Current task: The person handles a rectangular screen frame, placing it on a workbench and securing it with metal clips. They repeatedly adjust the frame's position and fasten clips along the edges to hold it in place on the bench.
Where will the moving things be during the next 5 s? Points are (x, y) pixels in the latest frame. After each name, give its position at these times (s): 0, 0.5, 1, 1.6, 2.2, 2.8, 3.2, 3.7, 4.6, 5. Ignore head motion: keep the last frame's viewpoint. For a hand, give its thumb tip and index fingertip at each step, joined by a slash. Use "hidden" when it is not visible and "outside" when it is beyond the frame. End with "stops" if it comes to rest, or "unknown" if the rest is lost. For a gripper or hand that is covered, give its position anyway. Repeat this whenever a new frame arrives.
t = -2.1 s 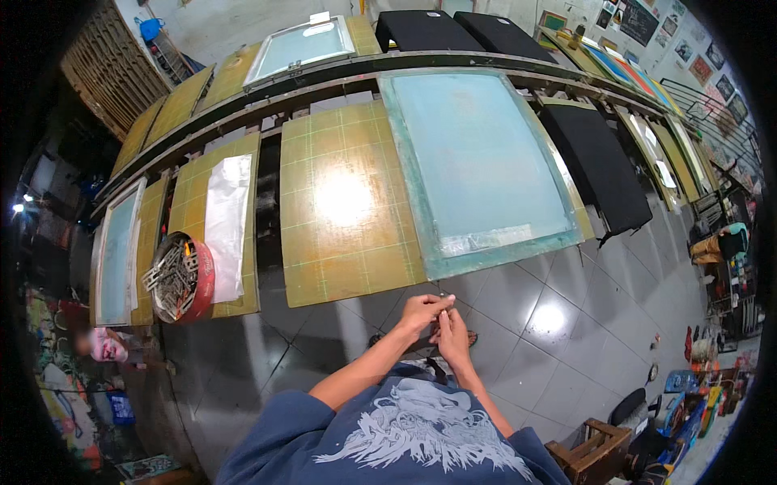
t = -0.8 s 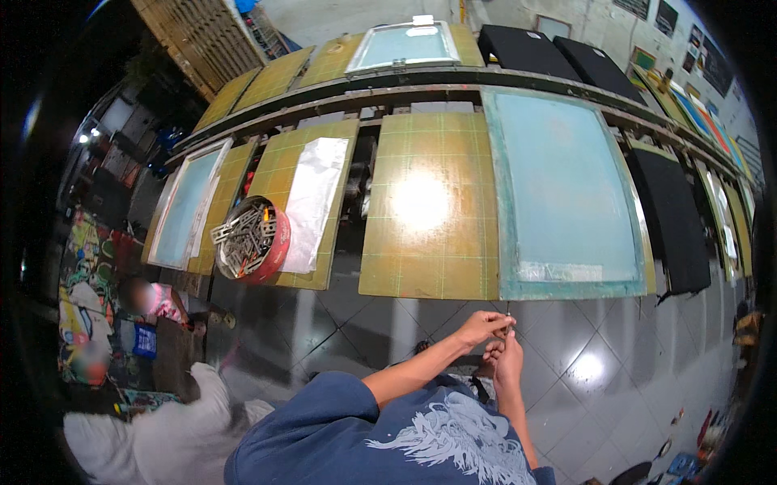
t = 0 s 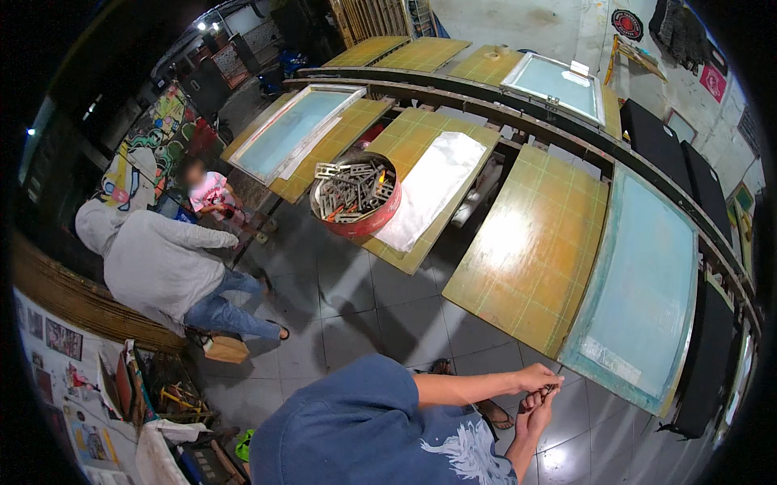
left hand: (564, 382)/(556, 390) (564, 382)/(554, 390) (561, 387)/(550, 392) (553, 376)/(542, 382) (555, 376)/(550, 385) (553, 374)/(548, 383) (549, 363)/(550, 373) (530, 394)/(521, 407) (631, 422)/(634, 412) (636, 420)/(639, 415)
right hand: (558, 391)/(545, 389) (550, 388)/(537, 393) (549, 388)/(546, 388) (539, 388)/(536, 392) (543, 387)/(535, 388) (547, 385)/(534, 382) (550, 388)/(533, 385) (578, 439)/(579, 441) (629, 427)/(623, 429) (633, 429)/(624, 430)

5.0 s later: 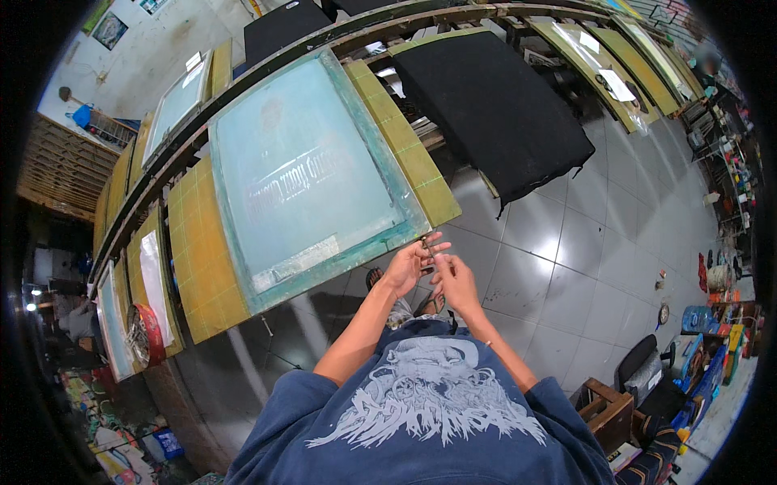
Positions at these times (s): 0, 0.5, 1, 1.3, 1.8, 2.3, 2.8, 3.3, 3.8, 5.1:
metal screen-printing frame with light blue mesh: (303, 177) (303, 177) (303, 177) (303, 177) (303, 177) (303, 177) (303, 177) (303, 177) (303, 177) outside
left hand: (426, 252)/(439, 236) (422, 253)/(441, 235) (421, 251)/(440, 233) (417, 244)/(439, 234) (425, 242)/(443, 234) (443, 240)/(442, 250) (438, 242)/(446, 248) (439, 240)/(440, 266) (220, 291)/(241, 281) (141, 138)/(155, 143)
right hand: (439, 258)/(435, 267) (429, 261)/(434, 263) (435, 256)/(434, 266) (434, 253)/(420, 266) (434, 253)/(431, 262) (440, 251)/(439, 259) (442, 244)/(436, 261) (442, 251)/(438, 264) (488, 195)/(483, 202) (440, 2)/(443, 10)

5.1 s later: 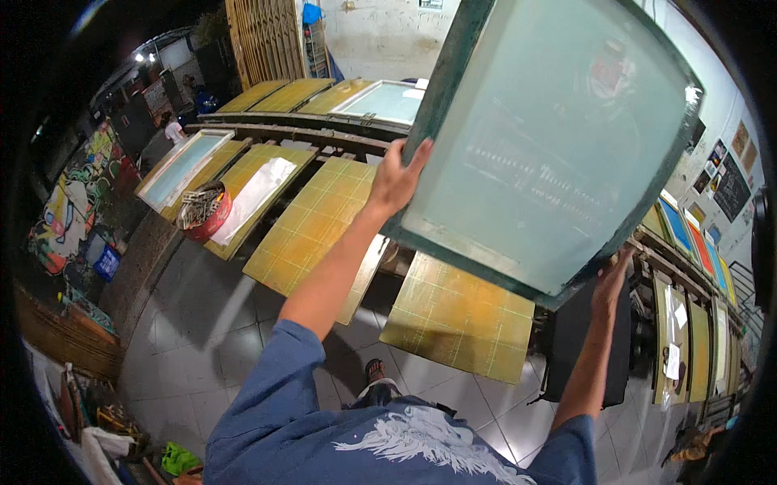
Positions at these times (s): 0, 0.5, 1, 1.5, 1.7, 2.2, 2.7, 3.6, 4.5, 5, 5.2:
metal screen-printing frame with light blue mesh: (552, 133) (545, 213) (480, 297) (472, 303) (468, 299) (470, 297) (470, 298) (467, 302) stops
left hand: (432, 143)/(415, 145) (405, 98)/(465, 110) (433, 242)/(421, 236) (424, 251)/(412, 251) (422, 245)/(413, 248) (422, 246)/(412, 251) (407, 286)/(396, 281) (403, 281)/(385, 275) (402, 281)/(387, 276) stops
right hand: (630, 251)/(623, 249) (659, 263)/(630, 256) (560, 313)/(582, 304) (541, 303)/(560, 296) (538, 296)/(557, 288) (541, 284)/(559, 277) (536, 323)/(541, 319) (535, 318)/(539, 317) (536, 318)/(541, 318) (540, 314)/(539, 316) (541, 314)/(538, 316)

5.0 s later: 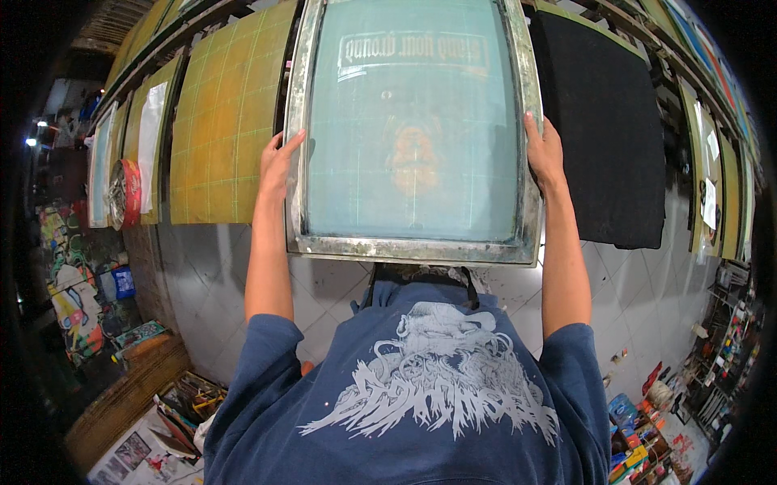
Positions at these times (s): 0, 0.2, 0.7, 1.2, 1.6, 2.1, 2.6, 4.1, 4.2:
metal screen-printing frame with light blue mesh: (413, 115) (414, 115) (420, 117) (420, 117) (419, 111) (420, 108) (419, 100) (438, 98) (440, 96)
left hand: (305, 132)/(295, 131) (306, 130)/(300, 132) (310, 130)/(304, 136) (309, 126)/(307, 130) (310, 122)/(305, 129) (312, 128)/(307, 135) outside/(293, 2) outside outside
right hand: (527, 114)/(527, 115) (528, 114)/(526, 116) (533, 119)/(531, 122) (532, 118)/(529, 121) (531, 116)/(530, 121) (534, 125)/(531, 129) (540, 24)/(544, 29) outside outside

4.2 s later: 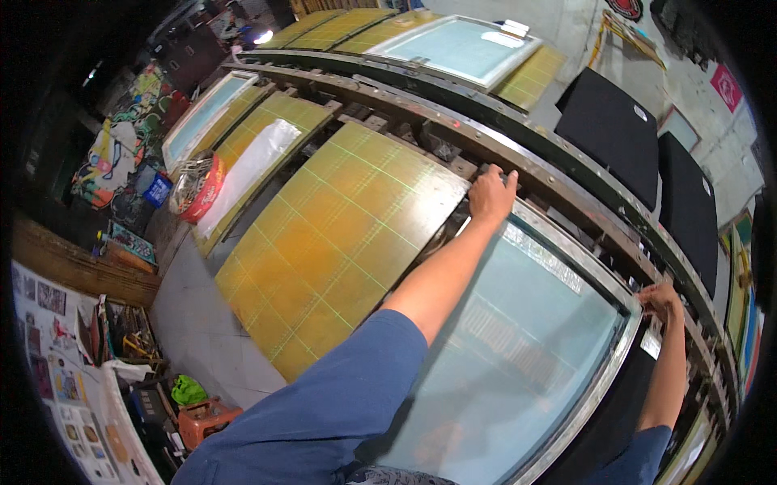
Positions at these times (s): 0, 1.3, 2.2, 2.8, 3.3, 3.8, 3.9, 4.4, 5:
metal screen-printing frame with light blue mesh: (507, 361) (488, 362) (469, 390) (483, 345) (465, 381) (486, 383) (486, 383) (485, 370) (493, 370)
small dark wrench: hidden hidden hidden hidden hidden (404, 431) (464, 464) (612, 430) hidden
left hand: (517, 175)/(500, 174) (449, 326)/(446, 288) (242, 368)/(246, 364) (211, 191)/(212, 191) (203, 187)/(205, 192) (359, 437)/(369, 424) (386, 428)/(392, 412) (392, 331)/(383, 307) (427, 286)/(420, 285)
right hand: (637, 297)/(644, 296) (557, 420)/(590, 414) (358, 395)/(369, 374) (353, 335)/(376, 324) (348, 358)/(373, 355) (393, 430)/(389, 419) (453, 460)/(456, 452) (606, 445)/(604, 437) (662, 298)/(662, 296)

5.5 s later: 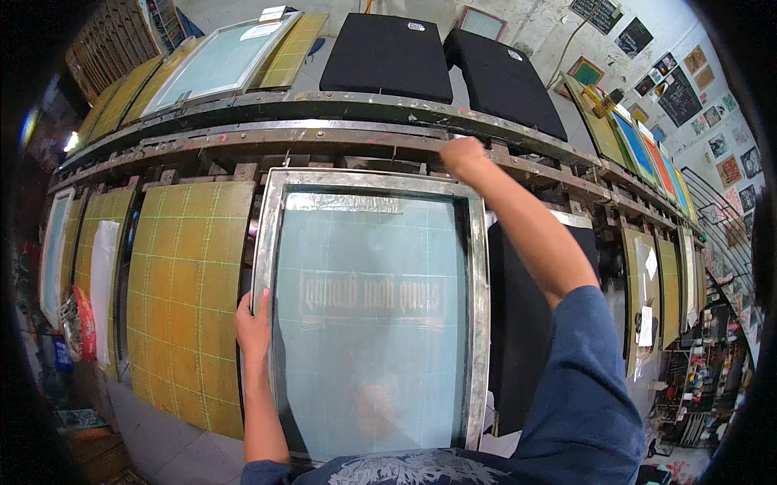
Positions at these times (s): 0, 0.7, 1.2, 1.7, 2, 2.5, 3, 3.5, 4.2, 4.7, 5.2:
right hand: (451, 161)/(455, 161) (497, 192)/(496, 187) (461, 180)/(480, 186) (465, 178)/(477, 178) (465, 180)/(475, 178) (466, 180)/(479, 176) (466, 181)/(475, 180) (469, 179)/(480, 176) (468, 180)/(480, 179) (473, 172)/(483, 164) (474, 171)/(485, 174)

